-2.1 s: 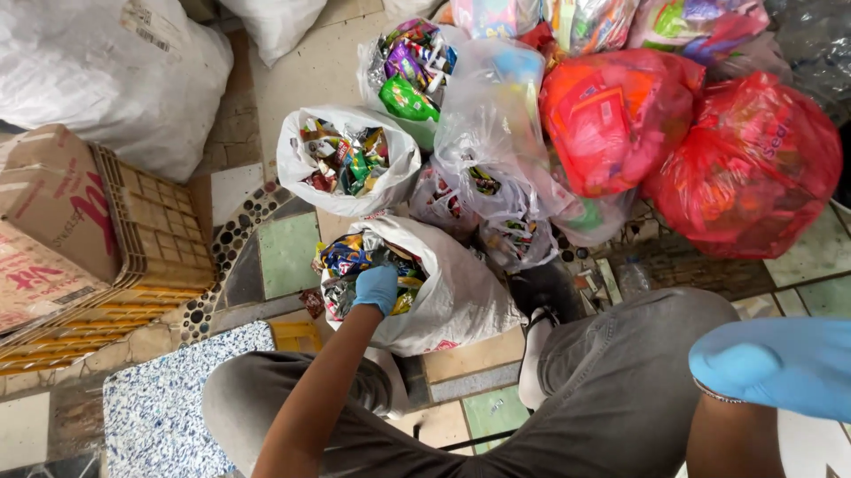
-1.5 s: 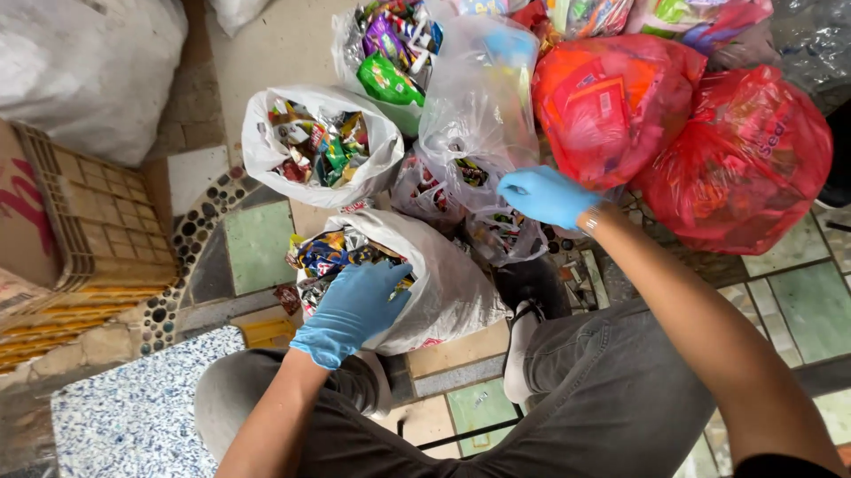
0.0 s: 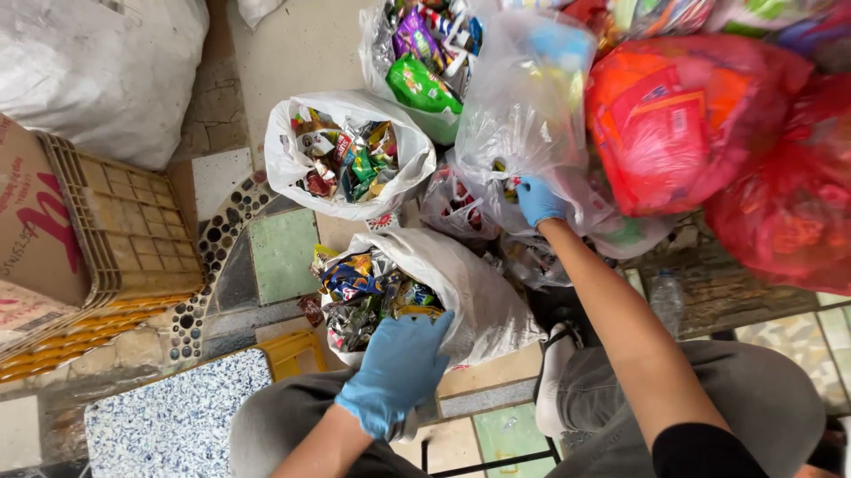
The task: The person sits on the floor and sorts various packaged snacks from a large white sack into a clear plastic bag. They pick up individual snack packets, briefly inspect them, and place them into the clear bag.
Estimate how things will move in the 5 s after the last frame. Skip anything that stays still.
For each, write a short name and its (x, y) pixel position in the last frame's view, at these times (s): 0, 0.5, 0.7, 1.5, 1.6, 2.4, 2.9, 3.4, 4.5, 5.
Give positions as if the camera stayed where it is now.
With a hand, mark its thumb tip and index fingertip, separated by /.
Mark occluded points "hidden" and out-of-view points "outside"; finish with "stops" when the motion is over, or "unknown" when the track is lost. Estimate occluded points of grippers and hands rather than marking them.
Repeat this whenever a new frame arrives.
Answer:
yellow and black wrapper: hidden hidden hidden hidden hidden hidden hidden hidden (516, 304) (417, 256)
left hand: (449, 348)/(451, 313) (498, 284)/(487, 252) (507, 301)/(501, 283) (394, 281)/(393, 285) (397, 287)/(398, 289) (423, 317)/(424, 297) (436, 343)/(444, 319) (438, 349)/(445, 321) (513, 345)/(515, 280) (438, 273)/(432, 246)
right hand: (523, 187)/(525, 194) (523, 291)/(517, 282) (520, 302)/(518, 293) (545, 287)/(550, 291) (552, 289)/(553, 293) (577, 255)/(571, 253) (555, 265)/(559, 264) (511, 263)/(514, 260) (531, 310)/(524, 303) (533, 276)/(513, 259)

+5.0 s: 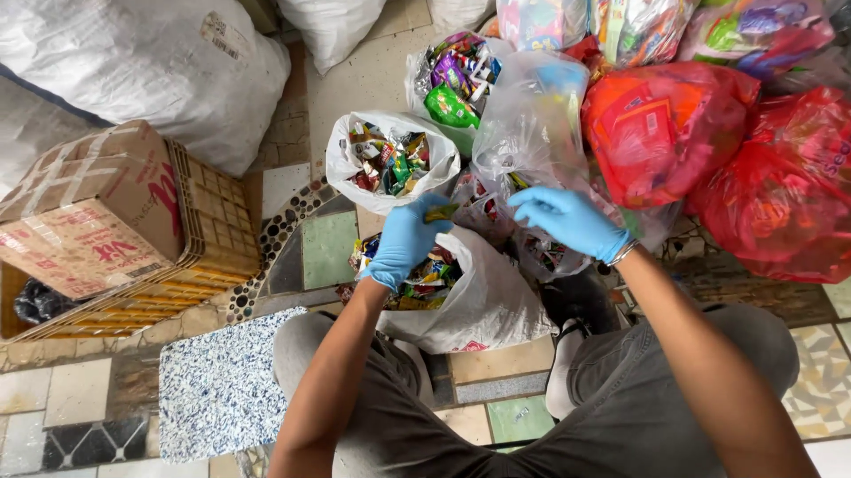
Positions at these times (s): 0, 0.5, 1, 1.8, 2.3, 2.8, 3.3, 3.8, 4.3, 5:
small silver wrapper: hidden hidden hidden hidden hidden hidden (540, 247) (506, 243) hidden hidden
left hand: (456, 228)/(452, 205) (421, 270)/(419, 261) (442, 288)/(437, 291) (462, 278)/(464, 263) (455, 292)/(462, 273) (458, 297)/(463, 271) (460, 283)/(465, 262) (488, 247)/(489, 227) (421, 244)/(422, 245) (437, 295)/(431, 287)
right hand: (525, 210)/(511, 200) (550, 196)/(538, 193) (549, 199)/(541, 198) (545, 228)/(538, 233) (552, 245)/(546, 228) (539, 245)/(541, 236) (544, 247)/(542, 246) (502, 233)/(503, 221) (523, 212)/(514, 208) (533, 208)/(521, 208)

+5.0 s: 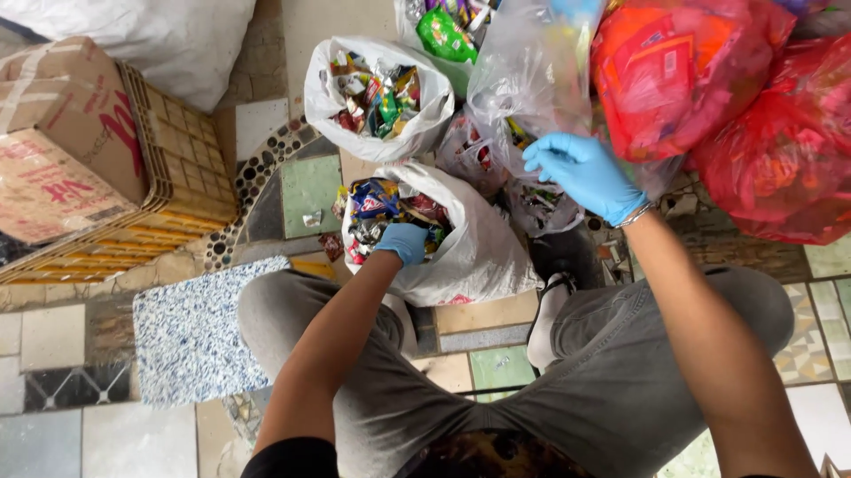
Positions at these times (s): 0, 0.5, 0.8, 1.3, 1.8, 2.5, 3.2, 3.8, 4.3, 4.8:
small silver wrapper: hidden hidden hidden hidden (531, 193) (487, 167) hidden hidden hidden hidden
left hand: (427, 246)/(421, 237) (462, 192)/(460, 192) (455, 204)/(458, 196) (457, 201)/(460, 192) (454, 194)/(459, 182) (483, 171)/(488, 154) (410, 216)/(411, 211) (432, 227)/(421, 227) (440, 226)/(440, 212) (442, 233)/(445, 211)
right hand: (540, 154)/(526, 154) (545, 150)/(538, 150) (545, 197)/(544, 199) (542, 223)/(544, 224) (539, 189)/(542, 197) (490, 168)/(495, 167) (547, 128)/(536, 135) (557, 123)/(546, 132) (501, 161)/(496, 166) (482, 158)/(482, 162)

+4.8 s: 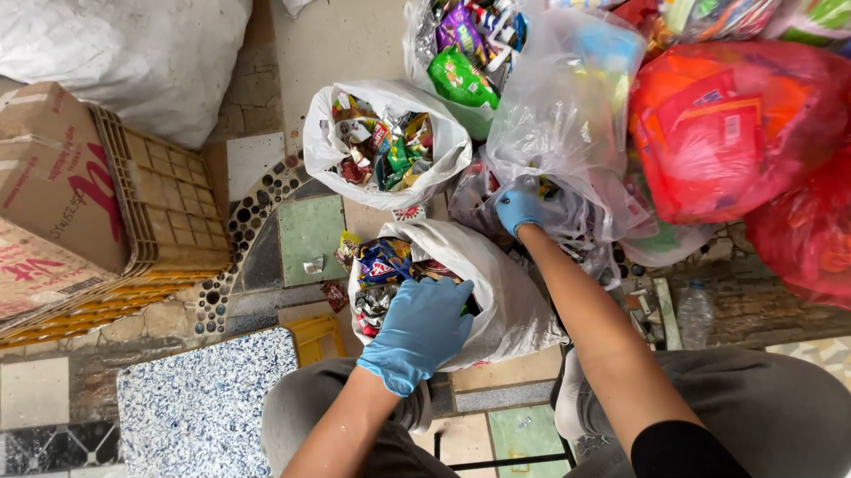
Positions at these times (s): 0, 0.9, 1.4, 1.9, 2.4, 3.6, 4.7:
left hand: (469, 320)/(471, 288) (467, 306)/(465, 289) (467, 303)/(465, 292) (478, 303)/(475, 297) (482, 304)/(484, 304) (483, 300)/(481, 284) (482, 304)/(478, 298)
right hand: (500, 201)/(499, 204) (524, 192)/(530, 199) (518, 199)/(512, 184) (497, 186)/(513, 196) (506, 186)/(516, 192) (528, 166)/(530, 162) (518, 212)/(519, 220)

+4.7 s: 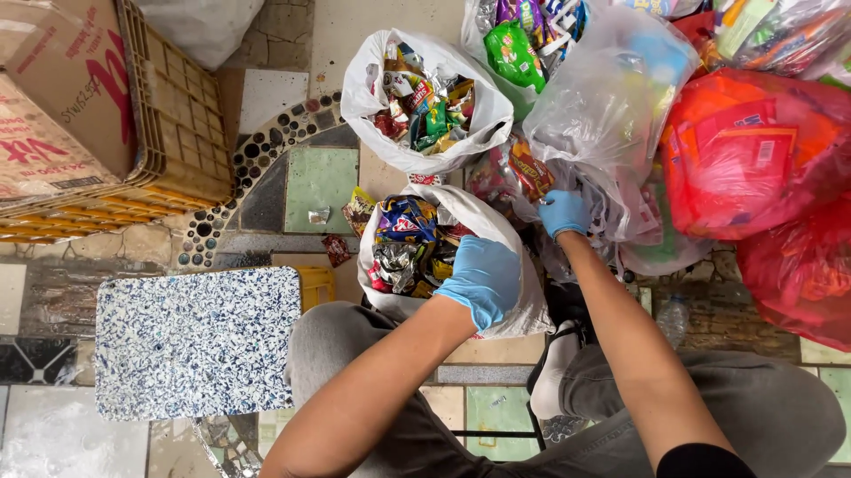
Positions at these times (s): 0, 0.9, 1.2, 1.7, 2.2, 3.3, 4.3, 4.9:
large silver foil wrapper: (543, 199) (575, 165) (546, 163) hidden hidden hidden (474, 293) (474, 293)
orange-red snack packet: (528, 170) (528, 170) (528, 170) (528, 170) (528, 170) (528, 170) (525, 165) (564, 178)
left hand: (504, 280)/(499, 274) (564, 211)/(526, 150) (550, 203)/(537, 188) (435, 246)/(434, 248) (471, 269)/(480, 258) (469, 280)/(459, 270) (498, 268)/(494, 241) (511, 179)/(510, 147)
right hand: (543, 202)/(543, 209) (622, 188)/(628, 180) (599, 225)/(596, 214) (727, 218)/(701, 210) (749, 203)/(722, 197) (687, 199)/(677, 198) (551, 180)/(552, 180) (624, 187)/(623, 182)

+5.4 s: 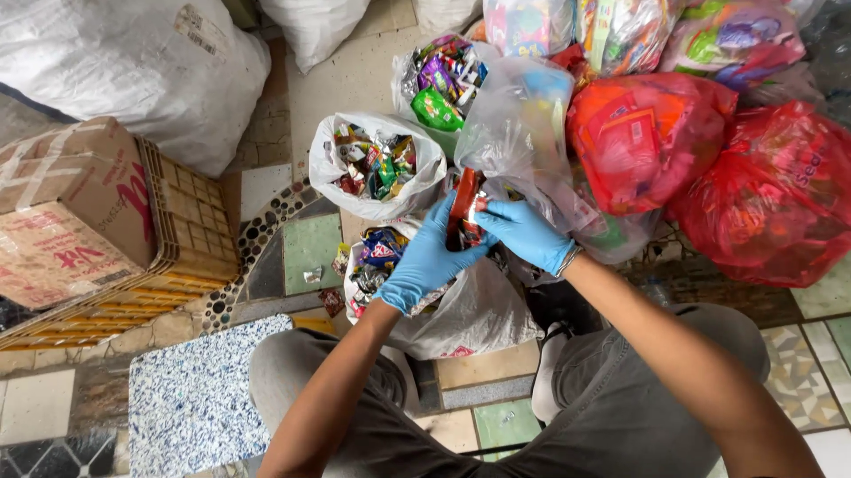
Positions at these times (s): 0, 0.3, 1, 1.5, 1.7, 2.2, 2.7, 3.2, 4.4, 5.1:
orange-red snack packet: (467, 208) (393, 211) hidden hidden hidden hidden hidden hidden hidden hidden
left hand: (488, 248)/(463, 186) (392, 237)/(389, 215) (440, 310)/(442, 304) (441, 298)/(437, 298) (435, 290)/(430, 289) (429, 292)/(417, 288) (430, 269)/(427, 257) (436, 281)/(438, 263) (438, 291)/(440, 267) (440, 294)/(446, 274)
right hand: (470, 216)/(466, 207) (489, 218)/(474, 202) (518, 207)/(503, 202) (524, 200)/(509, 197) (528, 197)/(514, 194) (537, 196)/(527, 198) (538, 199)/(534, 203) (530, 258)/(536, 264) (557, 251)/(554, 253) (541, 241)/(546, 247)

